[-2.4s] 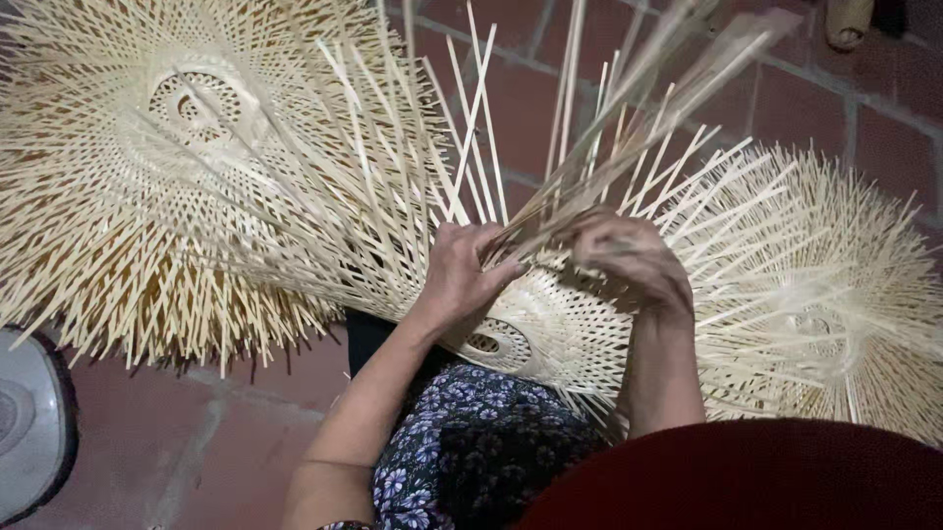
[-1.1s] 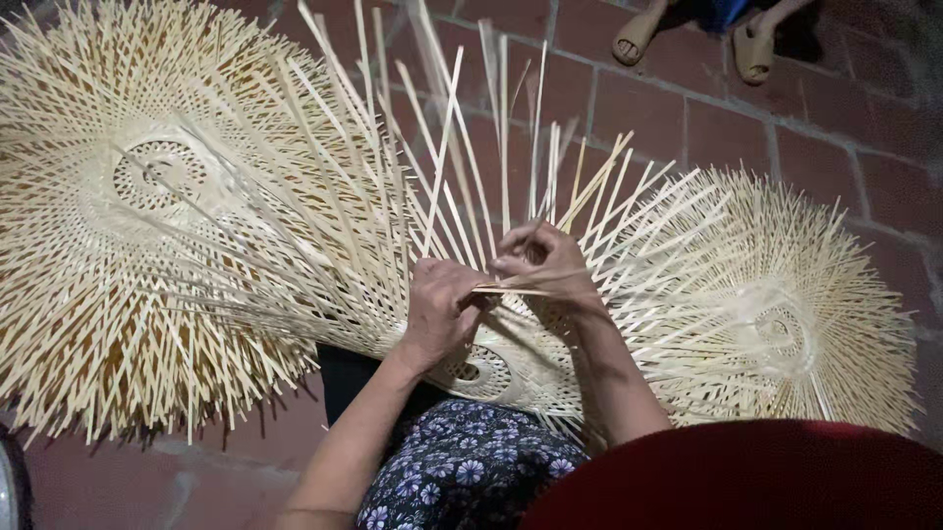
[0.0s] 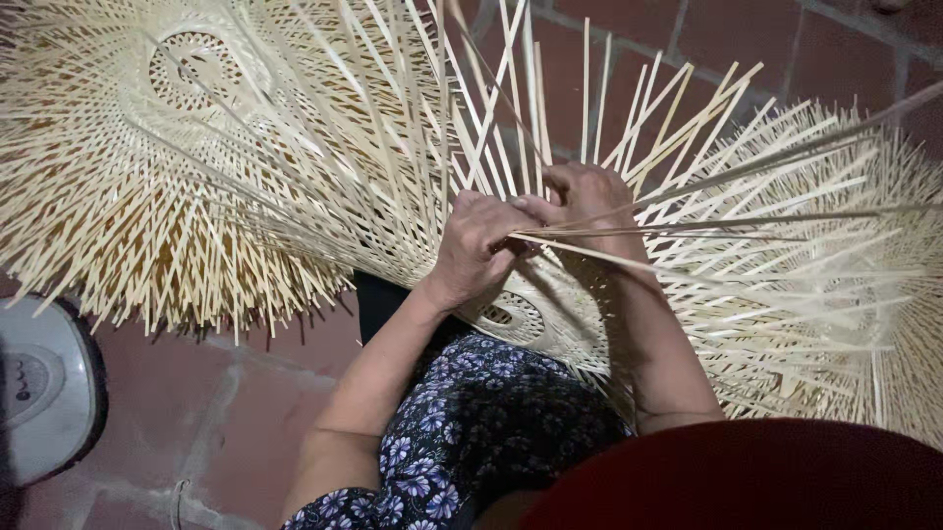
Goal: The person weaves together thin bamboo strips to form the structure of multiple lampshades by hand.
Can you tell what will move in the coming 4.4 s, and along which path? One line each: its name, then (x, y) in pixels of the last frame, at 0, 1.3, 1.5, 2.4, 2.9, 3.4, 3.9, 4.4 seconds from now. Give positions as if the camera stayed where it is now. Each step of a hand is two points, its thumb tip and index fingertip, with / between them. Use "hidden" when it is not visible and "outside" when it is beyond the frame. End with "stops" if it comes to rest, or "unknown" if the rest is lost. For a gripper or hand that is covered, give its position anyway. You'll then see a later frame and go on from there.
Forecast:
left hand: (541, 238)/(537, 236) (546, 231)/(547, 224) (548, 233)/(550, 230) (507, 211)/(473, 187) (551, 247)/(531, 203) (561, 235)/(556, 231) (548, 231)/(544, 216) (539, 228)/(540, 224)
right hand: (524, 210)/(542, 197) (540, 193)/(547, 172) (533, 203)/(540, 197) (580, 179)/(578, 178) (586, 170)/(582, 172) (537, 205)/(554, 202) (605, 169)/(608, 139) (588, 169)/(592, 164)

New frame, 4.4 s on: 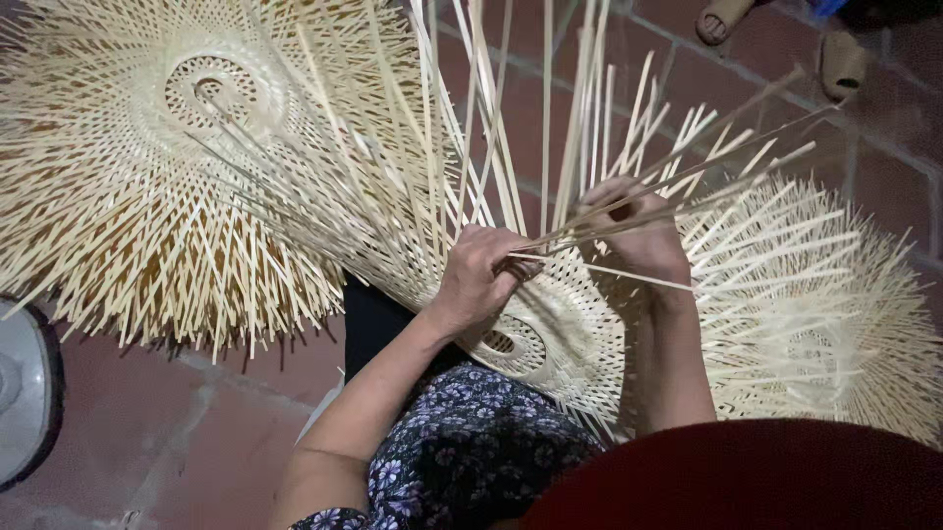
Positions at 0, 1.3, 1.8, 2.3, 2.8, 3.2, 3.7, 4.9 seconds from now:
left hand: (533, 259)/(533, 256) (533, 260)/(537, 260) (542, 257)/(544, 254) (538, 252)/(529, 226) (504, 236)/(463, 185) (535, 267)/(509, 226) (532, 277)/(524, 248) (540, 257)/(530, 237)
right hand: (579, 208)/(582, 204) (557, 210)/(560, 203) (547, 214)/(551, 210) (631, 243)/(590, 231) (581, 213)/(580, 214) (579, 206)/(580, 216) (566, 201)/(567, 203) (600, 231)/(570, 217)

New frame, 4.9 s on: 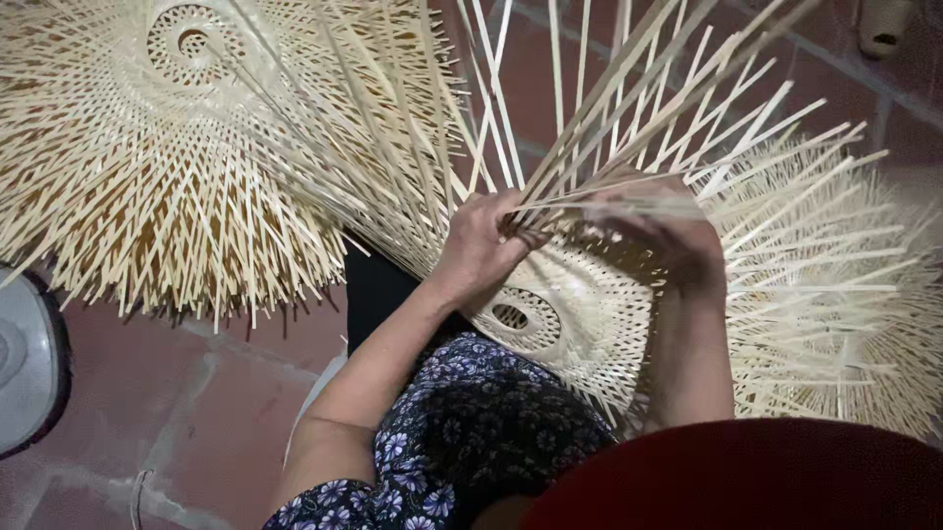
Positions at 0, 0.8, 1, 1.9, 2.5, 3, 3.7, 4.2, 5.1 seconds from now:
partly woven bamboo lampshade: (554, 289) (558, 293) (558, 288) (560, 291) (557, 280) (548, 275) (701, 118) (793, 117) (553, 254)
left hand: (549, 235)/(539, 213) (560, 240)/(552, 230) (549, 232)/(537, 215) (557, 237)/(552, 229) (546, 222)/(525, 215) (465, 211)/(438, 192) (612, 43)/(609, 29) outside (534, 177)/(523, 152)
right hand: (615, 207)/(583, 192) (541, 214)/(557, 207) (590, 214)/(587, 208) (546, 195)/(544, 175) (592, 185)/(575, 175) (543, 156)/(534, 163) outside outside (634, 136)/(620, 158)

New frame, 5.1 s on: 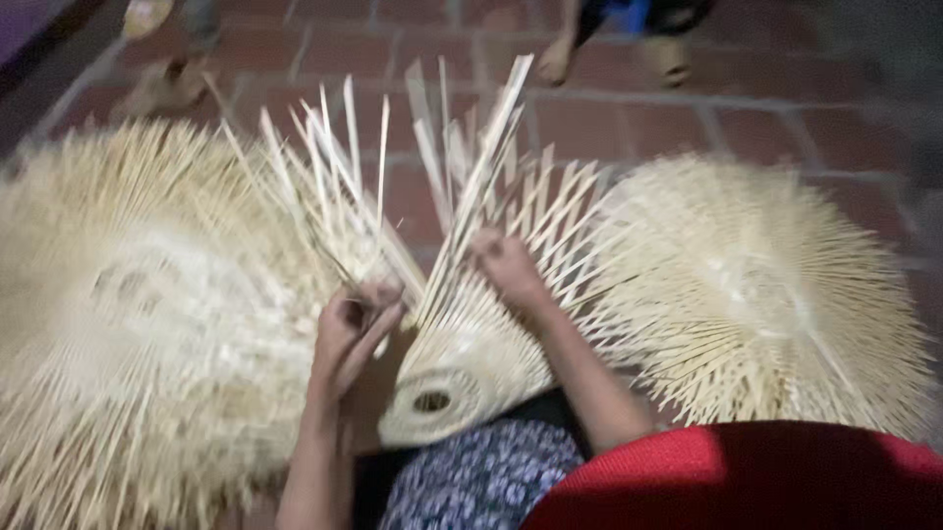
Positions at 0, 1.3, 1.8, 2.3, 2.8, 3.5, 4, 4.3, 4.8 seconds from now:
left hand: (406, 307)/(393, 289) (450, 317)/(457, 317) (438, 318)/(433, 310) (443, 321)/(442, 316) (449, 321)/(445, 319) (452, 315)/(450, 312) (444, 317)/(446, 310) (447, 317)/(447, 311) (458, 318)/(454, 315)
right hand: (476, 242)/(474, 262) (437, 304)/(430, 290) (481, 266)/(474, 253) (471, 264)/(476, 252) (463, 262)/(467, 233) (443, 294)/(452, 277) (466, 255)/(470, 220) (455, 265)/(459, 257) (425, 291)/(435, 285)

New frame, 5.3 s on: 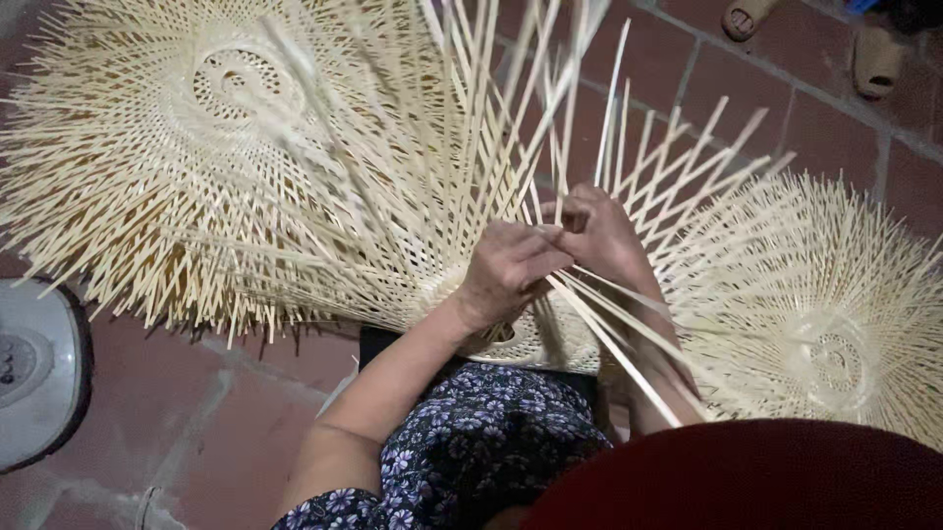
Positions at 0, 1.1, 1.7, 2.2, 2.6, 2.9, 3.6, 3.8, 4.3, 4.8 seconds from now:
left hand: (565, 259)/(566, 254) (537, 233)/(527, 195) (549, 266)/(524, 221) (558, 262)/(555, 243) (548, 262)/(543, 243) (546, 256)/(554, 245) (563, 252)/(559, 249) (554, 250)/(557, 246) (546, 251)/(545, 239) (544, 247)/(545, 243)
right hand: (544, 236)/(548, 227) (580, 196)/(581, 198) (620, 210)/(609, 213) (568, 219)/(569, 210) (648, 253)/(620, 244) (594, 205)/(611, 184) (548, 240)/(555, 224) (547, 240)/(555, 226) (617, 211)/(602, 193) (579, 209)/(587, 208)

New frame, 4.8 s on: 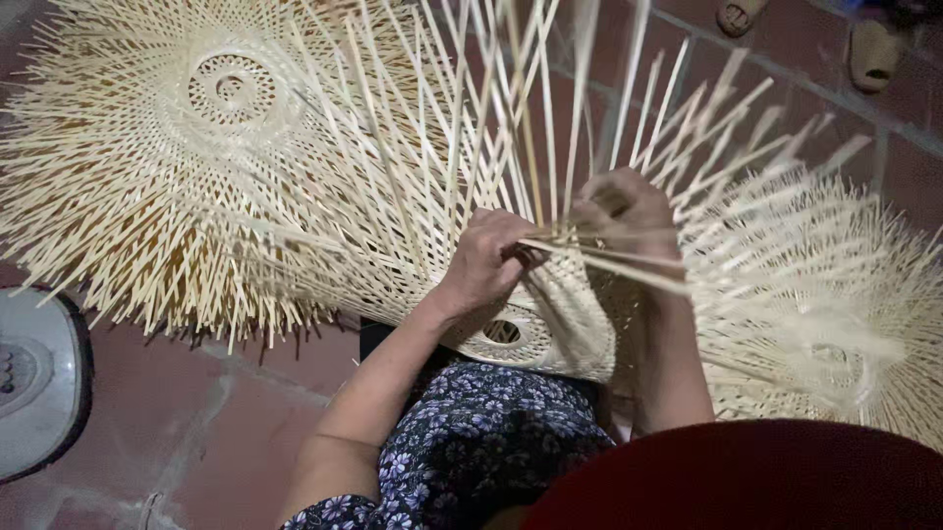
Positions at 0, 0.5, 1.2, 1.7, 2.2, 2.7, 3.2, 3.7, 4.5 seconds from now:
left hand: (542, 245)/(544, 240) (547, 251)/(541, 247) (550, 247)/(548, 246) (555, 251)/(547, 241) (553, 257)/(553, 208) (630, 414)/(655, 393) (516, 220)/(478, 167) (557, 261)/(535, 224) (545, 251)/(542, 237)
right hand: (578, 206)/(586, 205) (584, 235)/(583, 224) (568, 205)/(572, 200) (566, 227)/(562, 224) (578, 210)/(582, 189) (587, 213)/(593, 206) (585, 208)/(586, 207) (584, 199)/(583, 195) (638, 238)/(615, 231)

